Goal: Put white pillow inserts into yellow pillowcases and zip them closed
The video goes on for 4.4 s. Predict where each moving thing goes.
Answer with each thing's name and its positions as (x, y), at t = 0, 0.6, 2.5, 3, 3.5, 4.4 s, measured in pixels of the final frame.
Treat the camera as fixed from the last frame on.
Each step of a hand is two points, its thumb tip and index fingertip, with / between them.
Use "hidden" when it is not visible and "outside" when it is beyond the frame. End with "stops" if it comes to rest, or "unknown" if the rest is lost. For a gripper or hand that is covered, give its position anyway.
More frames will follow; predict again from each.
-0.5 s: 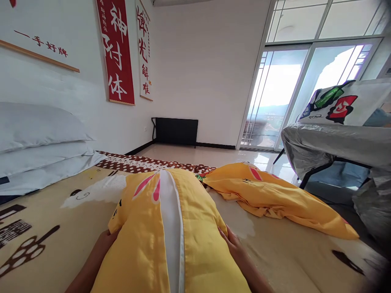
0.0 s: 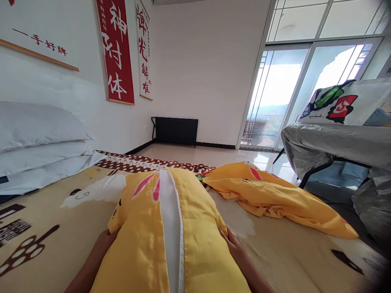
yellow rabbit-print pillowcase with white insert: (170, 233) (170, 233) outside (213, 252) (218, 271) (215, 252)
left hand: (125, 224)/(128, 229) (126, 226)/(128, 229) (122, 219)/(127, 216) (94, 251)/(100, 235) unknown

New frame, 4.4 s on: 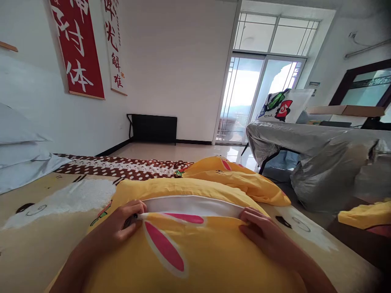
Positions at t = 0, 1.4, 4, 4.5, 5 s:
yellow rabbit-print pillowcase with white insert: (189, 238) outside outside outside outside
left hand: (142, 218)/(143, 223) outside outside unknown
right hand: (239, 224)/(245, 231) outside/(210, 288) outside outside outside

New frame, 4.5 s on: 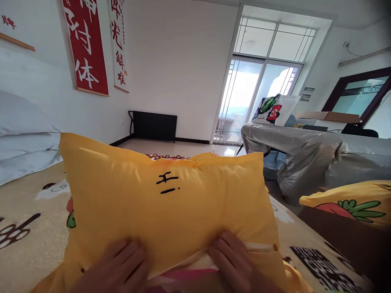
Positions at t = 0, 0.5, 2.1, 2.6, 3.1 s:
yellow rabbit-print pillowcase with white insert: (171, 226) (178, 221) (180, 223) (178, 223) (176, 221)
right hand: (218, 256)/(208, 257) (210, 240)/(203, 237) unknown

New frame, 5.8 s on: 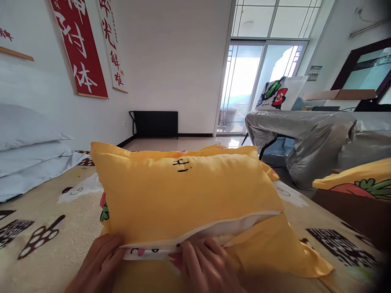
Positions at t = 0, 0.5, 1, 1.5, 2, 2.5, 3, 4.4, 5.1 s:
yellow rabbit-print pillowcase with white insert: (191, 216) (193, 215) (194, 213) (191, 212) (189, 213) (187, 214) (183, 214) (180, 209) (186, 204)
left hand: (111, 249)/(123, 251) (116, 254)/(126, 251) (192, 253)/(198, 235) (189, 249)/(194, 238) (190, 247)/(193, 244) (193, 254)/(192, 244) (200, 261)/(189, 247) (192, 240)/(196, 235) (274, 240)/(270, 238)
right hand: (191, 250)/(184, 262) (211, 246)/(201, 252) (215, 251)/(206, 265) (216, 246)/(207, 249) (215, 243)/(210, 250) (215, 244)/(212, 252) (242, 236)/(238, 240) (279, 235)/(278, 244) (293, 245)/(287, 250)

